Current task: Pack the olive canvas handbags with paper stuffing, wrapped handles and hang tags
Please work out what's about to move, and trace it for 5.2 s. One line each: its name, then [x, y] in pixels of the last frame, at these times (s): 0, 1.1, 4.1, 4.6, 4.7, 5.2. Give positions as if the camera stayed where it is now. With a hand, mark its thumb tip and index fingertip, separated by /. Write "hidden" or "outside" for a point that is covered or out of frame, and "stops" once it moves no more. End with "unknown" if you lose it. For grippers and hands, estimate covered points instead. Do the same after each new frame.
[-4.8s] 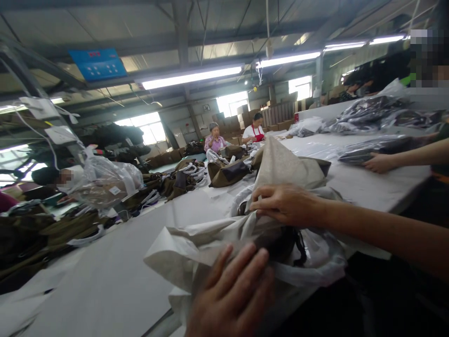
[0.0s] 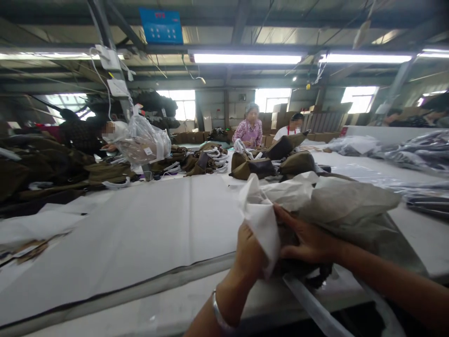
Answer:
olive canvas handbag: [298, 262] [268, 257] [243, 236] [242, 232] [232, 228] [248, 227]
white stuffing paper: [312, 215] [320, 233] hidden hidden [263, 187] [335, 245]
left hand: [275, 216]/[274, 209] [267, 227]/[259, 205] [253, 219]/[251, 199] [237, 208]/[234, 194] [224, 203]/[224, 194] [271, 248]/[297, 218]
right hand: [278, 245]/[268, 202] [297, 267]/[276, 234] unknown

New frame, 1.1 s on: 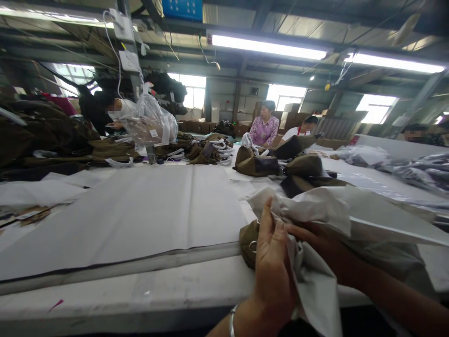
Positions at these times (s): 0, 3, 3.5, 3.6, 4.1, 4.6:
olive canvas handbag: [270, 251] [243, 228] [244, 224] [235, 218] [255, 219] [271, 238]
white stuffing paper: [330, 234] hidden hidden [274, 181] [340, 248] [329, 205]
left hand: [276, 221]/[268, 199] [255, 213]/[256, 193] [241, 200]/[240, 186] [228, 193]/[229, 185] [276, 242]/[308, 216] [317, 214]/[321, 205]

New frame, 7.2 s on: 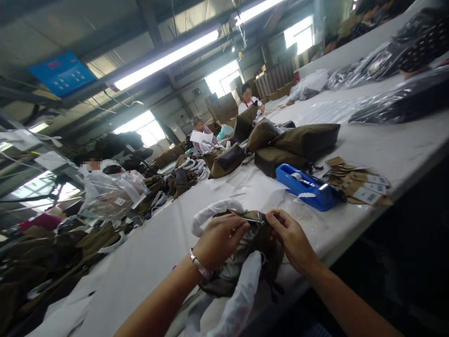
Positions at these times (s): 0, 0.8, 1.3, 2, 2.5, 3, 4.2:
olive canvas handbag: [239, 257] [231, 269] [234, 266] [238, 263] [225, 282] [230, 270] [224, 278]
left hand: [250, 227]/[254, 230] [265, 234]/[259, 229] unknown

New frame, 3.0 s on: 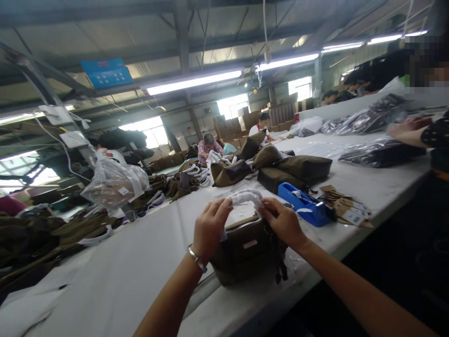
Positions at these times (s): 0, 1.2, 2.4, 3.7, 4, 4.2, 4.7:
olive canvas handbag: [247, 248] [243, 253] [253, 258] hidden [204, 226] [203, 226] [221, 224]
serrated white paper strip: hidden hidden hidden hidden [234, 212] [233, 212] [255, 199]
left hand: [231, 211]/[233, 201] [241, 214]/[239, 208] [253, 204]/[254, 211] unknown
right hand: [257, 208]/[258, 202] [268, 229]/[266, 212] [255, 209]/[253, 191] [240, 215]/[241, 218] [231, 215]/[235, 212] [230, 215]/[233, 213] [257, 203]/[253, 194]

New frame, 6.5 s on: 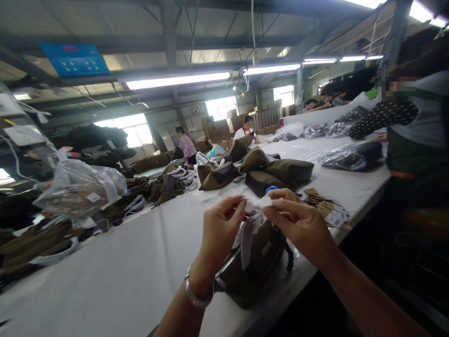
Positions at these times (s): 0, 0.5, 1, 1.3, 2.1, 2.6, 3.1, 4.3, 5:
olive canvas handbag: [253, 262] [254, 261] [256, 263] [257, 264] [261, 255] [235, 244] [232, 246] [221, 263] [222, 265]
serrated white paper strip: [258, 204] [254, 206] [255, 204] [250, 195] [257, 200] [223, 197] [232, 228] [220, 260] [232, 246]
left hand: [249, 202]/[249, 201] [250, 205]/[254, 198] [255, 203]/[249, 194] [255, 197]/[248, 188] [255, 207]/[247, 209] [227, 203]/[220, 188] [241, 236]/[250, 234] [274, 288]/[277, 289] [265, 263]/[256, 251]
right hand: [263, 211]/[260, 212] [254, 204]/[250, 214] [255, 208]/[251, 211] [259, 204]/[252, 205] [265, 201]/[259, 195] [290, 228]/[287, 225] [290, 229]/[292, 233] [285, 291]/[272, 276] [272, 270]/[269, 271]

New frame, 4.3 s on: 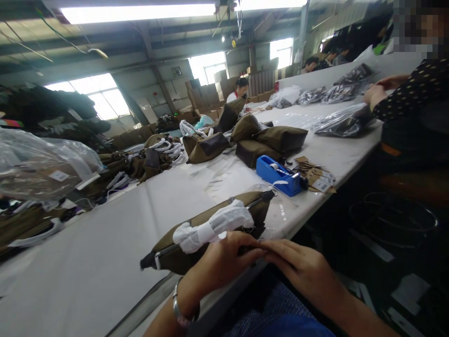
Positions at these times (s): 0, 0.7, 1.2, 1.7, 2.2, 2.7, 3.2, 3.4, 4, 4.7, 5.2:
olive canvas handbag: [207, 236] [209, 236] [208, 232] [209, 230] [206, 226] stops
serrated white paper strip: [206, 233] [220, 218] [222, 220] [220, 220] [215, 214] [216, 216] [216, 216] [217, 214] [217, 214] [220, 220] [216, 218]
left hand: [262, 254]/[264, 254] [254, 231]/[245, 220] [248, 226]/[241, 216] [250, 223]/[242, 216] [246, 220]/[238, 211] [246, 219]/[238, 211] [244, 215]/[238, 209] [241, 213]/[239, 207] [237, 210]/[233, 204] [250, 216]/[256, 217] [248, 219]/[240, 213]
right hand: [273, 256]/[261, 244] [260, 238]/[257, 238] [287, 226]/[282, 224] [258, 233]/[253, 233] [276, 217]/[272, 215] [271, 212]/[267, 211] [266, 213]/[260, 210] [263, 209]/[256, 207] [259, 211]/[252, 209] [251, 218]/[248, 217] [258, 214]/[257, 217]

